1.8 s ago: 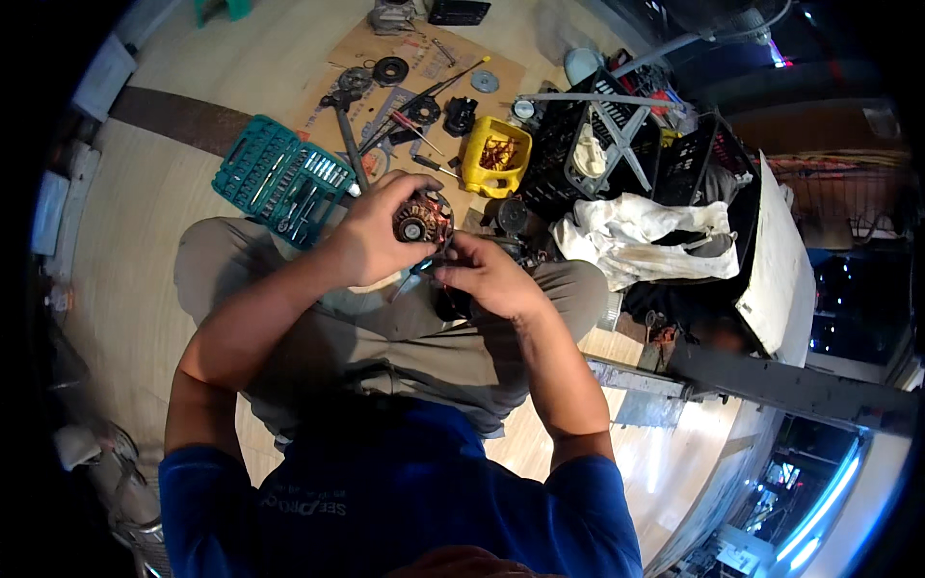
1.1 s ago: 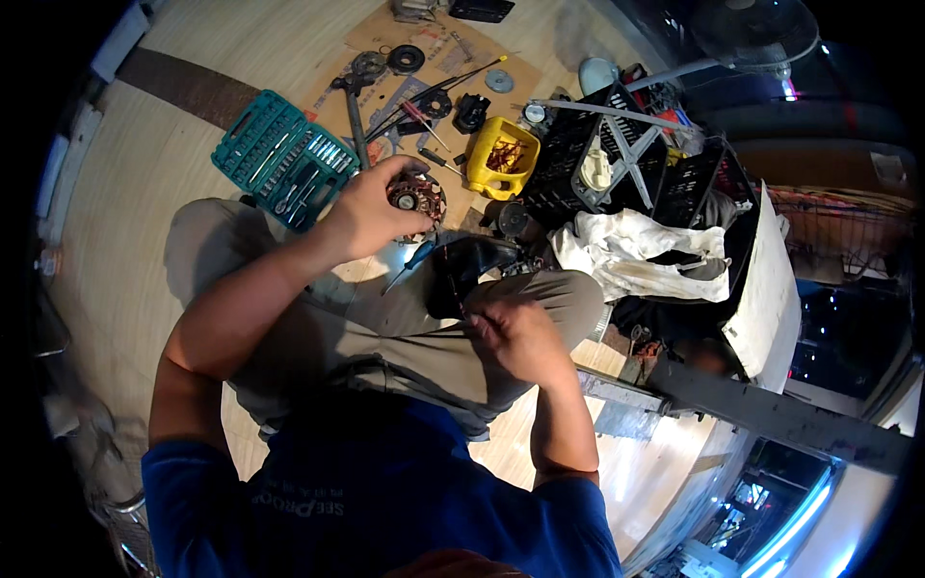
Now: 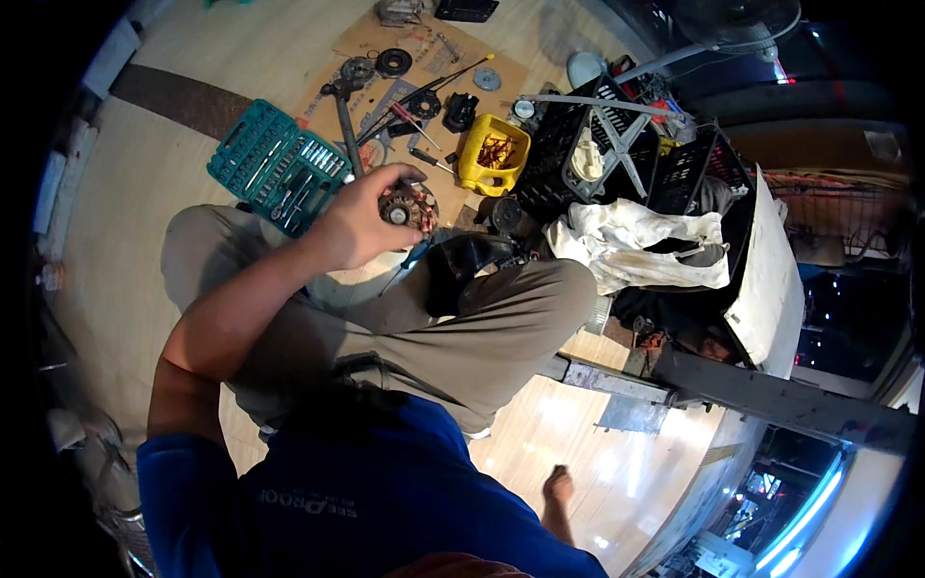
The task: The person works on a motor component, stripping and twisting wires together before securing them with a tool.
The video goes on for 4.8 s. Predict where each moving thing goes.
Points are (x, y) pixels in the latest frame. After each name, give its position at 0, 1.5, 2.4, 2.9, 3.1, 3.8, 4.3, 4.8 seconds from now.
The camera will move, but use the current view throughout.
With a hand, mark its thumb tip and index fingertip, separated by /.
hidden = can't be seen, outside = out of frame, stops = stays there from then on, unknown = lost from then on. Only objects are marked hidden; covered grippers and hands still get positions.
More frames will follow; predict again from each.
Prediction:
round motor stator with copper windings: (408, 210) (407, 237) (400, 203) (410, 229) (421, 225) (399, 205) (399, 220) (389, 197)
thin copper wire strand: hidden (469, 253) (454, 275) (443, 290) (448, 274) (437, 273) (422, 236) (427, 233)
left hand: (415, 237)/(415, 180) (404, 264)/(432, 216) (410, 228)/(408, 170) (414, 253)/(421, 194) (423, 250)/(435, 193) (410, 222)/(404, 178) (391, 236)/(401, 188) (400, 219)/(395, 170)
right hand: (554, 466)/(554, 471) (514, 268)/(516, 269) (574, 432)/(573, 434) (570, 396)/(575, 381) (466, 271)/(470, 238) (472, 315)/(469, 307) (562, 297)/(563, 285) (556, 428)/(556, 427)

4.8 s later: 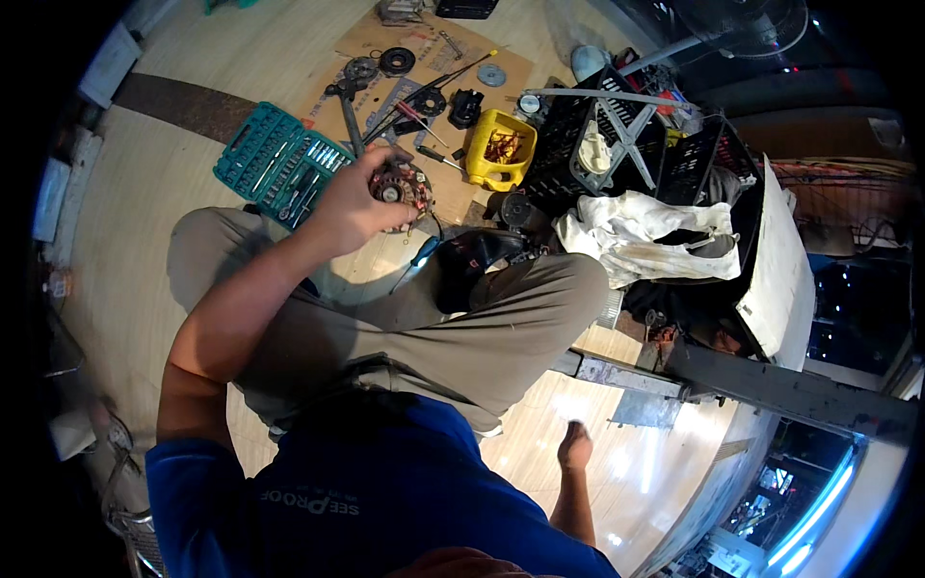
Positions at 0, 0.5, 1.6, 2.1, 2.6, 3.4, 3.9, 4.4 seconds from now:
round motor stator with copper windings: (399, 191) (418, 211) (380, 216) (340, 207) (335, 217) (280, 116) (394, 228) (395, 243)
thin copper wire strand: (438, 227) (457, 273) (539, 321) (589, 388) (611, 417) hidden hidden (422, 235)
left hand: (411, 213)/(405, 164) (426, 237)/(425, 177) (369, 242)/(395, 175) (328, 219)/(352, 166) (329, 223)/(352, 175) (276, 109)/(293, 95) (401, 254)/(413, 194) (398, 268)/(413, 214)
right hand: (568, 425)/(569, 424) (618, 366)/(612, 356) (576, 250)/(591, 220) (566, 375)/(555, 386) (644, 445)/(638, 436) outside (616, 351)/(624, 331) (430, 249)/(427, 247)

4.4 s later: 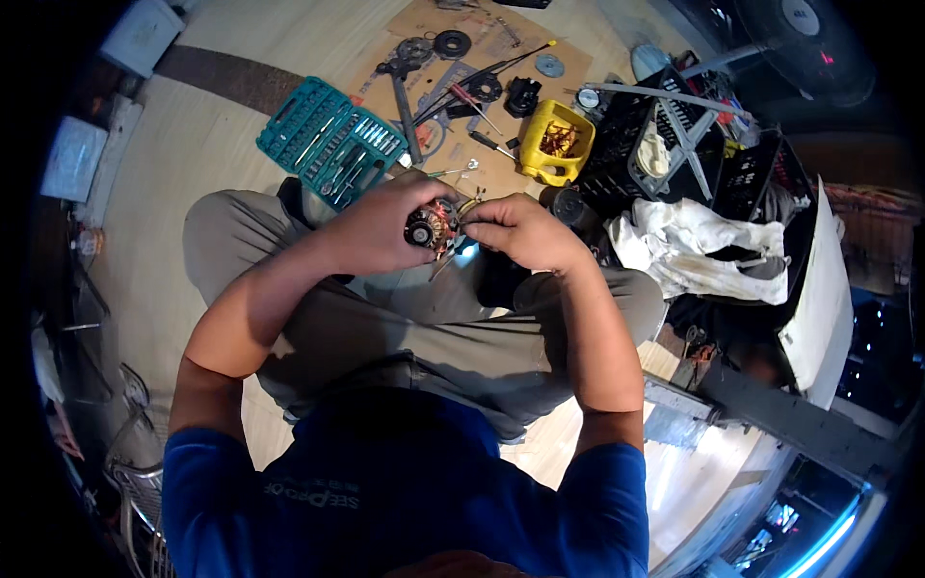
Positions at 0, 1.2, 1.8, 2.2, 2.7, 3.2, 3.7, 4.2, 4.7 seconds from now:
round motor stator with copper windings: (432, 227) (385, 164) (404, 208) (400, 187) (426, 206) (429, 220) (404, 172) (420, 204) (413, 191)
thin copper wire strand: (462, 221) (451, 201) (528, 205) (502, 212) (460, 203) (461, 206) (449, 209) (490, 184) (479, 187)
left hand: (433, 254)/(453, 197) (398, 174)/(377, 142) (399, 237)/(431, 184) (403, 220)/(422, 160) (423, 234)/(444, 179) (422, 244)/(449, 195) (420, 192)/(412, 149) (422, 235)/(436, 174) (417, 210)/(421, 162)
right hand: (470, 236)/(468, 234) (508, 239)/(511, 236) (586, 206)/(586, 198) (560, 235)/(564, 217) (479, 226)/(476, 191) (495, 222)/(488, 214) (486, 244)/(491, 243) (543, 189)/(541, 179) (541, 196)/(545, 191)

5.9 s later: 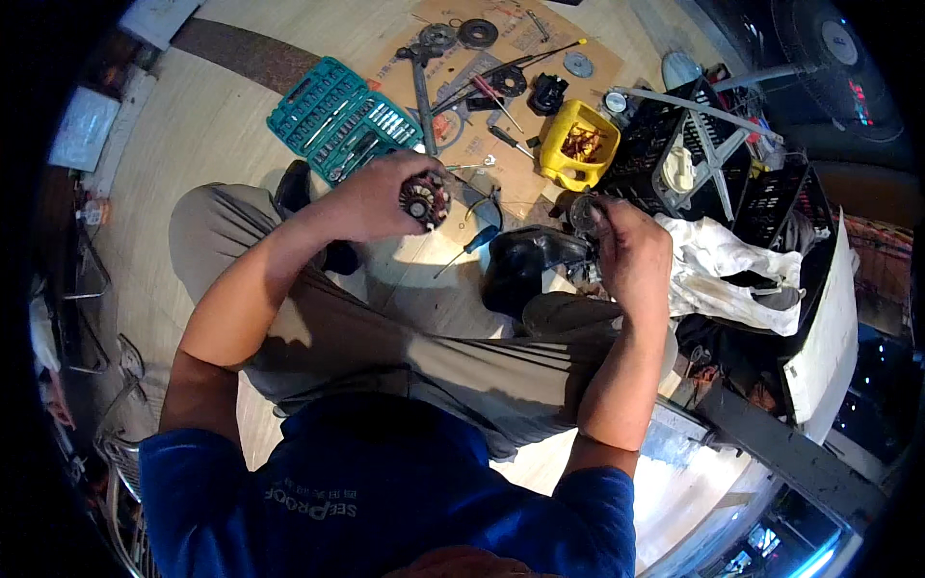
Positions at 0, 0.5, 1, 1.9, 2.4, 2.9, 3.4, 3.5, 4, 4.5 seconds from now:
round motor stator with copper windings: (423, 199) (360, 132) (342, 126) (455, 113) (438, 97) (411, 50) (410, 52) (411, 54) (423, 59) (431, 69)
yellow-handled cutting pliers: (487, 204) (487, 204) (479, 208) (518, 55) (545, 40) (483, 112) (471, 122) (464, 121) (493, 90) (487, 85)
thin copper wire strand: (517, 201) hidden hidden hidden (617, 246) (577, 206) (574, 236) (574, 236) (548, 215) (546, 222)
left hand: (418, 228)/(438, 170) (351, 160)/(383, 106) (343, 160)/(360, 100) (442, 152)/(485, 70) (437, 138)/(472, 62) (428, 85)/(432, 14) (433, 79)/(430, 17) (430, 82)/(425, 15) (446, 94)/(430, 20) (445, 101)/(433, 29)
right hand: (600, 217)/(604, 209) (530, 200)/(532, 203) (495, 213)/(500, 211) (565, 94)/(537, 65) (564, 91)/(556, 48) (496, 147)/(484, 115) (480, 141)/(466, 119) (472, 147)/(454, 119) (494, 129)/(512, 77) (490, 127)/(507, 73)

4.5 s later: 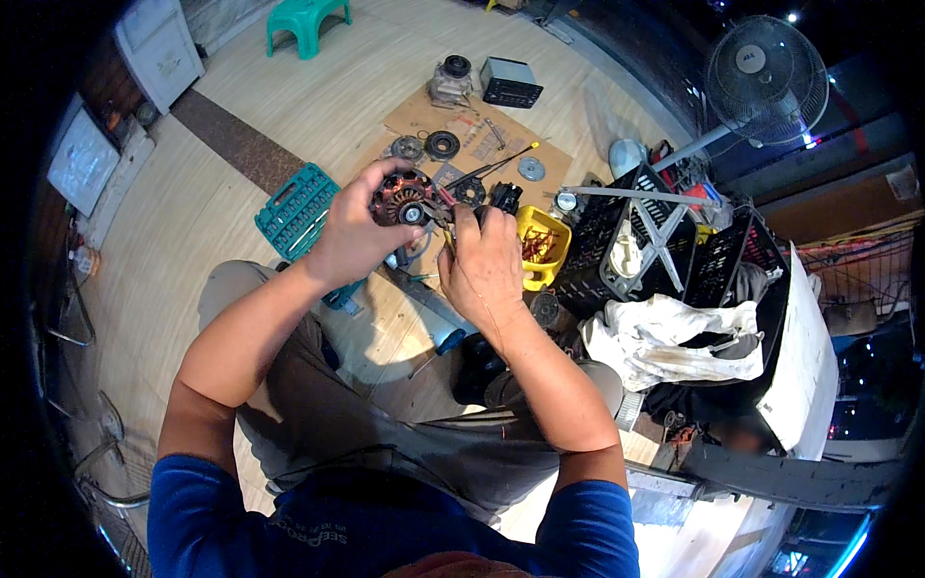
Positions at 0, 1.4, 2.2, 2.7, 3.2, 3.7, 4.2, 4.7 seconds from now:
round motor stator with copper windings: (405, 204) (402, 221) (399, 220) (399, 220) (400, 220) (398, 221) (380, 201) (411, 293)
yellow-handled cutting pliers: (447, 228) (438, 267) (431, 266) (427, 265) (426, 268) (425, 268) (429, 269) (485, 227)
thin copper wire strand: (499, 327) (527, 344) (519, 345) (515, 349) (506, 350) (494, 335) (508, 352) (511, 421)
left hand: (416, 232)/(406, 168) (411, 253)/(409, 183) (408, 250)/(405, 179) (408, 252)/(406, 179) (409, 250)/(409, 179) (410, 253)/(407, 179) (394, 231)/(390, 161) (406, 329)/(440, 267)
right hand: (451, 250)/(464, 205) (445, 278)/(423, 272) (433, 267)/(414, 270) (423, 274)/(409, 272) (425, 287)/(409, 272) (420, 271)/(410, 275) (429, 294)/(412, 278) (485, 235)/(466, 226)

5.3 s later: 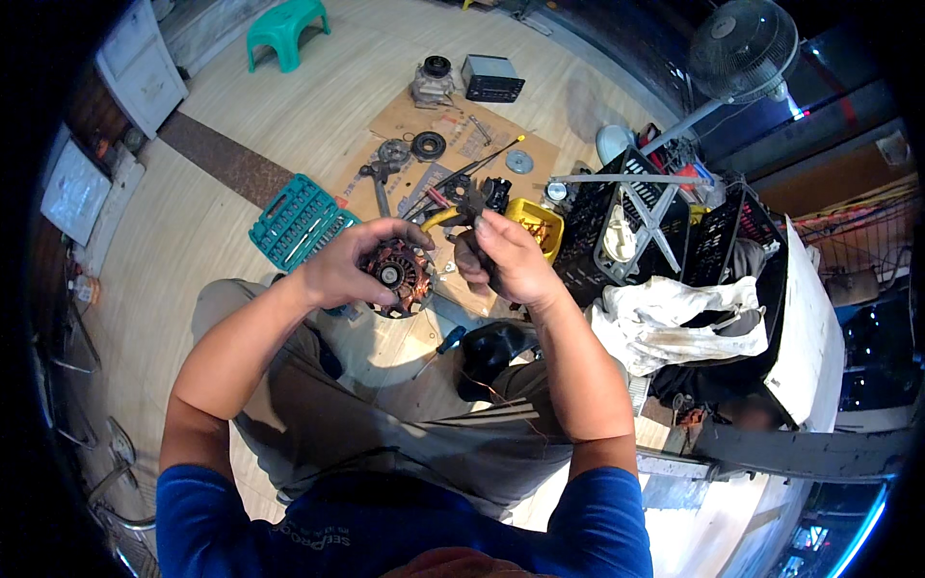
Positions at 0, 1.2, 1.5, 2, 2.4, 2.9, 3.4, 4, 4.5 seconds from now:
round motor stator with copper windings: (395, 276) (393, 267) (384, 268) (383, 266) (388, 272) (402, 299) (361, 262) (371, 274) (384, 285)
yellow-handled cutting pliers: (464, 217) (452, 188) (446, 192) (444, 190) (448, 195) (443, 211) (461, 219) (435, 228) (413, 237)
thin copper wire strand: (506, 402) (509, 383) (500, 382) (496, 371) (499, 382) (473, 373) (449, 363) (463, 385) (459, 375)
left hand: (395, 308)/(428, 244) (388, 287)/(419, 230) (376, 285)/(415, 231) (377, 278)/(412, 226) (375, 286)/(420, 235) (400, 326)/(435, 269) (362, 293)/(395, 236) (365, 301)/(406, 238) (387, 314)/(418, 260)
right hand: (474, 227)/(453, 223) (475, 197)/(468, 220) (481, 196)/(469, 230) (475, 201)/(452, 233) (478, 213)/(436, 211) (478, 212)/(426, 215) (499, 210)/(441, 224) (456, 223)/(432, 225) (419, 260)/(400, 244)

